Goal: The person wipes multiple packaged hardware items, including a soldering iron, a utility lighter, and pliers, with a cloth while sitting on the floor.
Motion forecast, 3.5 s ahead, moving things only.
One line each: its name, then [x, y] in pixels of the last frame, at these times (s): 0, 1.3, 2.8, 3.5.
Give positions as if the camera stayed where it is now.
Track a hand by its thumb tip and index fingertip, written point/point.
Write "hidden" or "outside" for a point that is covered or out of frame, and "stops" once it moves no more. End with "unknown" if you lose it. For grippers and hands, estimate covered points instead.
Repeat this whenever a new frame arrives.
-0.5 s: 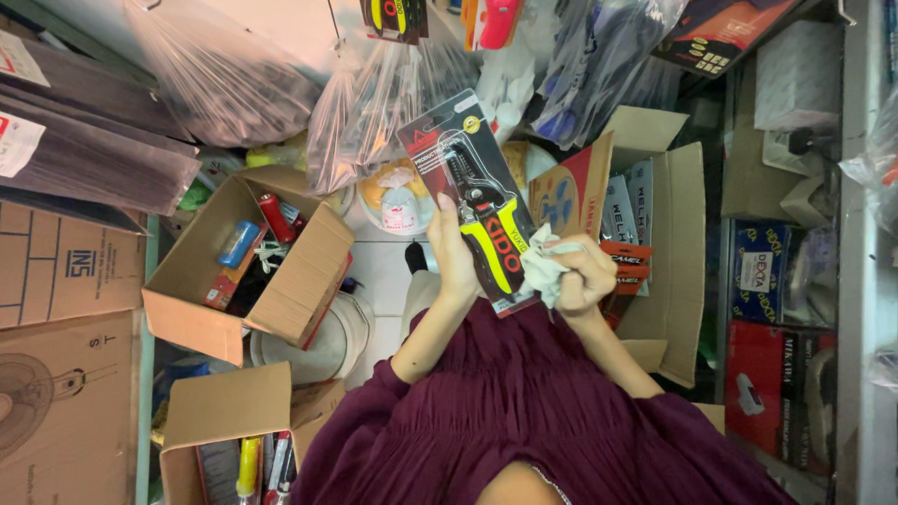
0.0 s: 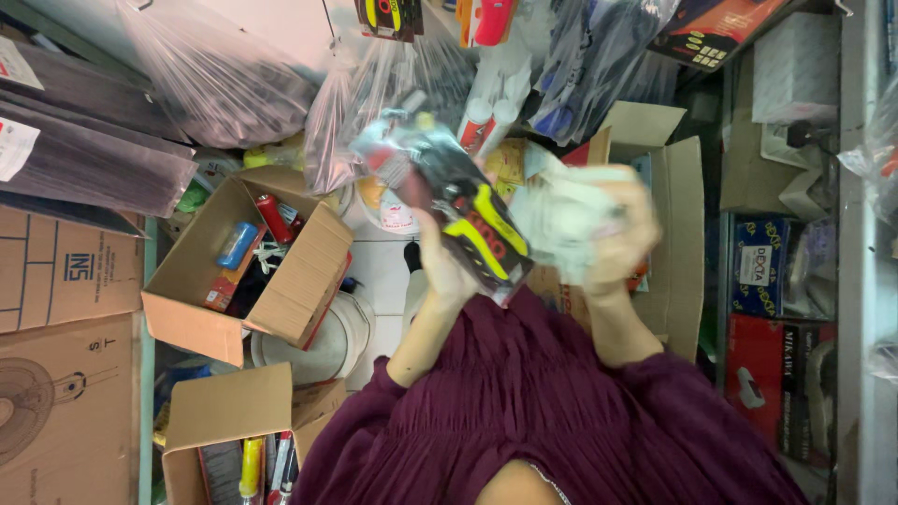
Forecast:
packaged yellow and black pliers: [446, 199] [463, 197] [522, 251] [435, 213]
white wiping cloth: [565, 220] [533, 227] [566, 143] [470, 202]
left hand: [415, 215]/[464, 175] [435, 202]/[447, 185] [509, 279]/[543, 235] [451, 227]/[401, 173]
right hand: [588, 221]/[584, 191] [511, 254]/[521, 212] [559, 151]/[573, 120] [460, 210]/[461, 189]

